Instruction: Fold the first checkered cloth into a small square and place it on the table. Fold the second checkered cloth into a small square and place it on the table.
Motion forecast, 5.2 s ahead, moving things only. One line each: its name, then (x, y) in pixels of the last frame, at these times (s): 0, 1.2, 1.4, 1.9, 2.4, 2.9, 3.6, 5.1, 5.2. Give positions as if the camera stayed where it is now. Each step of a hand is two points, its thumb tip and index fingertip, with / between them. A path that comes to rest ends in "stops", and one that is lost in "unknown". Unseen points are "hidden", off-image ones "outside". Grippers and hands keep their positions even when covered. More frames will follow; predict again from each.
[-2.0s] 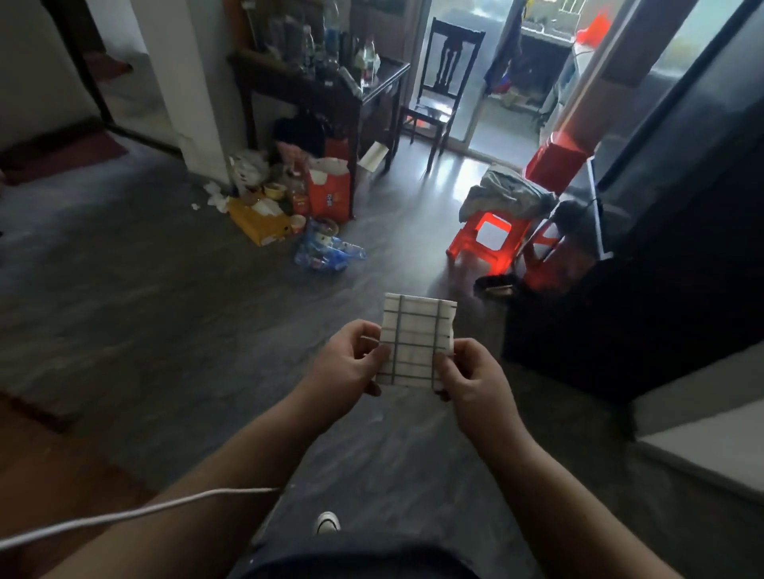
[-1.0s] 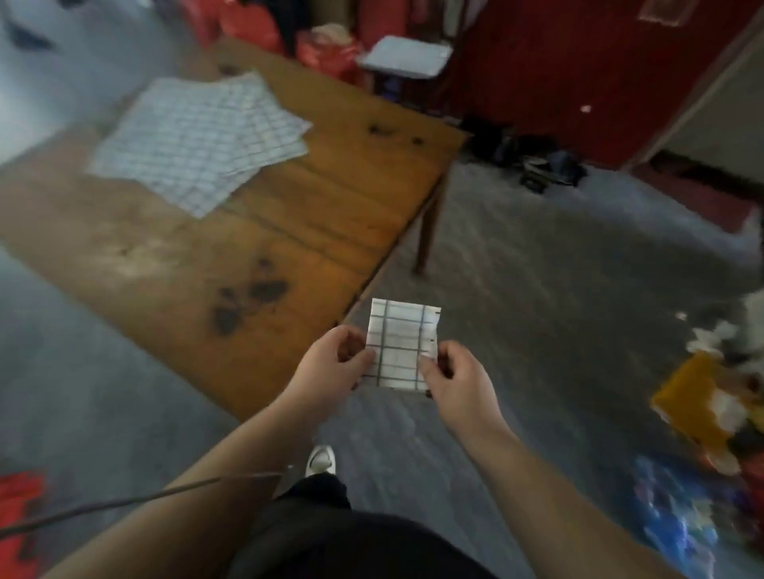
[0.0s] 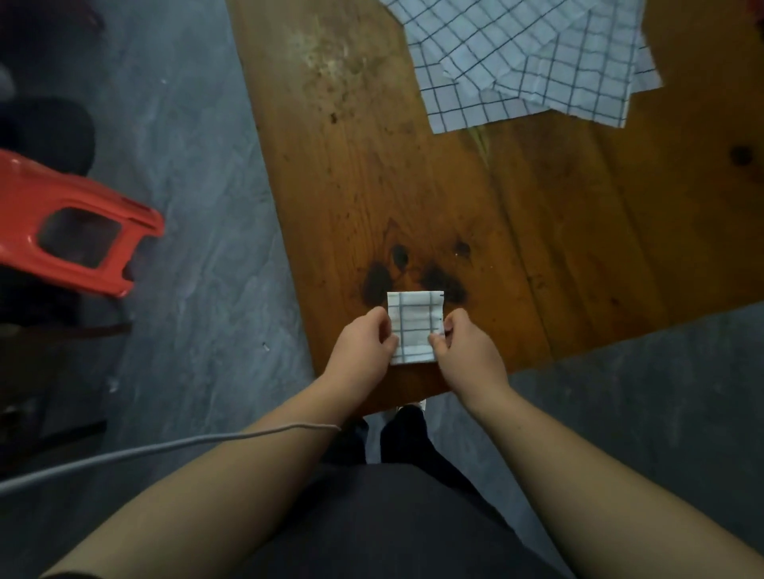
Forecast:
left hand: (396, 333)/(395, 331) (112, 352)/(75, 300) outside outside outside outside outside outside outside
right hand: (434, 330)/(442, 331) (154, 328)/(152, 254) outside outside outside outside outside outside outside

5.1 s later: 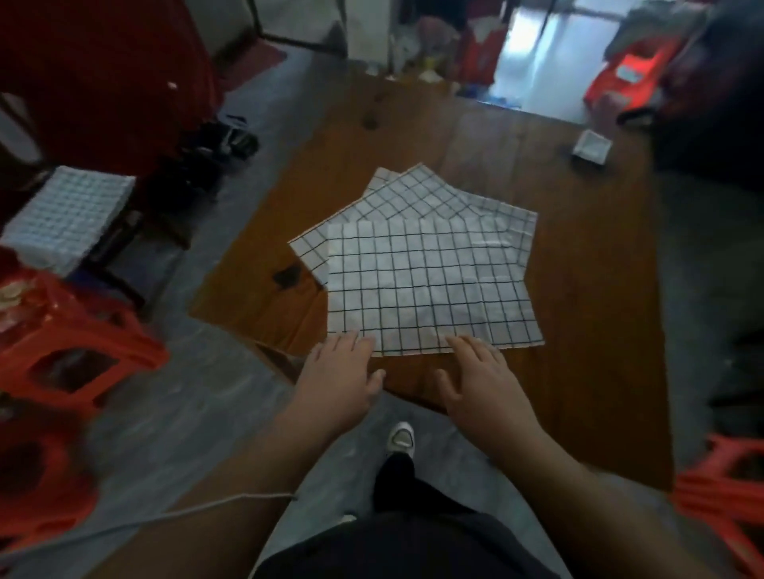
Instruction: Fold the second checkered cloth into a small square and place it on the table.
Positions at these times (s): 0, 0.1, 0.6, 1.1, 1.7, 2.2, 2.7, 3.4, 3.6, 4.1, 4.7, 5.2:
white checkered cloth: (427, 284) (427, 284) (426, 286) (416, 289) (415, 281) (409, 294) (403, 289) (412, 276) (415, 275) (418, 283) (421, 269) (420, 269)
left hand: (384, 364)/(372, 328) (392, 346)/(385, 312) (354, 314)/(371, 289) (339, 323)/(360, 299) (350, 330)/(380, 319) (318, 338)/(343, 318) (311, 324)/(326, 323) (358, 209)/(362, 213) (369, 201)/(371, 203) (380, 213)/(380, 191) (378, 282)/(400, 261) (366, 283)/(388, 262)
right hand: (436, 368)/(449, 329) (442, 353)/(455, 321) (403, 324)/(408, 305) (402, 344)/(409, 315) (386, 363)/(397, 330) (402, 407)/(399, 373) (425, 356)/(422, 343) (484, 263)/(481, 257) (485, 248)/(481, 244) (482, 243)/(490, 233) (416, 302)/(421, 281) (425, 298)/(429, 273)

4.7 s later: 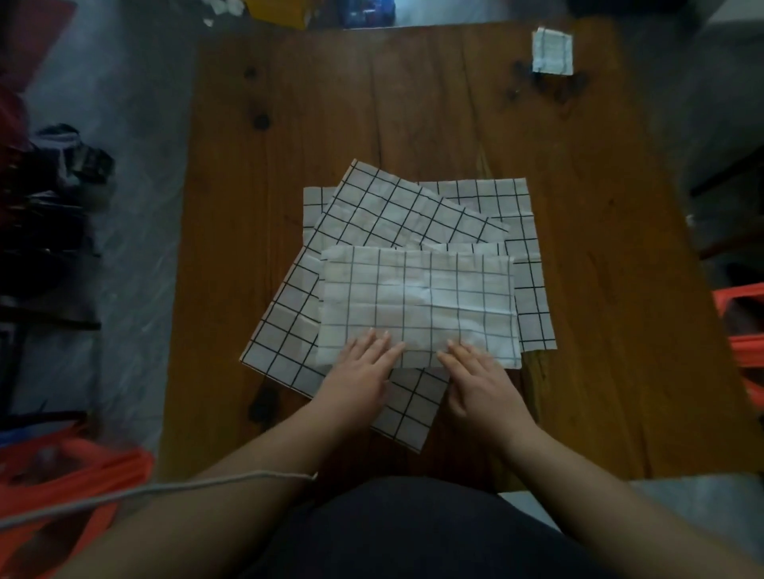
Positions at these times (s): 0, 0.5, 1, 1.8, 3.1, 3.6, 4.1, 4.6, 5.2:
white checkered cloth: (418, 306) (414, 300) (411, 296) (400, 436) hidden hidden hidden hidden hidden
left hand: (389, 375)/(403, 333) (370, 373)/(385, 334) (366, 344)/(373, 341) (371, 409)/(370, 384) unknown
right hand: (448, 383)/(439, 347) (450, 363)/(440, 325) (425, 362)/(418, 333) (375, 411)/(375, 401) unknown

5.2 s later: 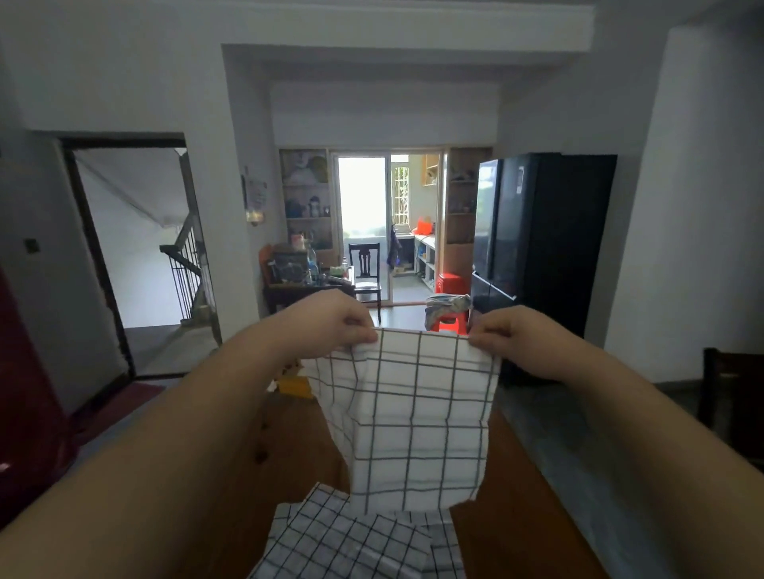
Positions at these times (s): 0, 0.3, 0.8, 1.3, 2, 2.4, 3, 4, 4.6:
white checkered cloth: (412, 418) (373, 407) (357, 451) outside outside outside outside (423, 547) (409, 485)
left hand: (378, 334)/(374, 342) (356, 318)/(351, 332) (359, 341)/(361, 351) outside outside outside outside (423, 466)/(428, 470) (390, 396)/(395, 396)
right hand: (468, 340)/(473, 353) (473, 342)/(467, 347) (378, 391)/(374, 372) outside outside outside outside (449, 512)/(440, 513) (436, 456)/(429, 454)

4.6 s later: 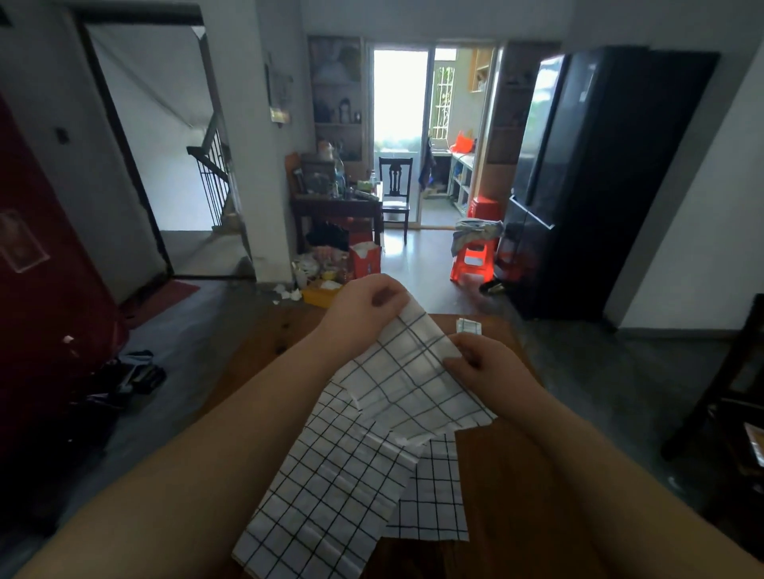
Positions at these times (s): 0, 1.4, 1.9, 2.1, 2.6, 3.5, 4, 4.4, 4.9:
white checkered cloth: (412, 376) (406, 381) (423, 374) (422, 374) (380, 376) (361, 440) (393, 483) (410, 472) (404, 422)
left hand: (402, 294)/(408, 295) (392, 331)/(397, 319) (380, 333)/(383, 329) (377, 327)/(373, 313) (363, 311)/(369, 314) (334, 386)/(347, 388) (364, 455)/(371, 437) (393, 438)/(391, 436) (384, 382)/(381, 387)
right hand: (443, 356)/(436, 353) (434, 320)/(433, 341) (455, 312)/(440, 331) (461, 312)/(447, 330) (445, 345)/(431, 335) (406, 438)/(400, 426) (408, 446)/(401, 432) (425, 436)/(421, 419) (442, 385)/(435, 402)

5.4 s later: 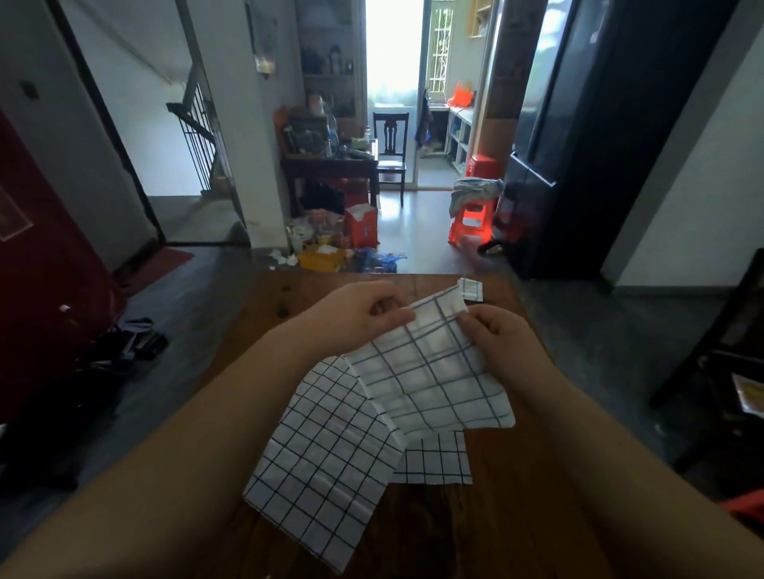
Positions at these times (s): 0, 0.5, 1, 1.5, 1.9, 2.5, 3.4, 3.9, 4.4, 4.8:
white checkered cloth: (430, 368) (410, 344) (387, 342) (398, 350) (418, 375) (393, 462) (397, 454) (402, 414) (401, 348) (402, 308)
left hand: (414, 312)/(408, 316) (403, 256)/(396, 274) (399, 267)/(386, 283) (394, 281)/(395, 286) (370, 355)/(376, 356) (365, 444)/(355, 422) (354, 427)/(362, 425) (350, 374)/(366, 372) (349, 302)/(366, 310) (356, 255)/(365, 258)
right hand: (462, 315)/(451, 331) (473, 338)/(462, 344) (472, 332)/(466, 316) (431, 333)/(424, 337) (450, 355)/(442, 356) (432, 435)/(426, 419) (433, 435)/(428, 423) (450, 390)/(439, 384) (449, 320)/(441, 318) (446, 275)/(437, 272)

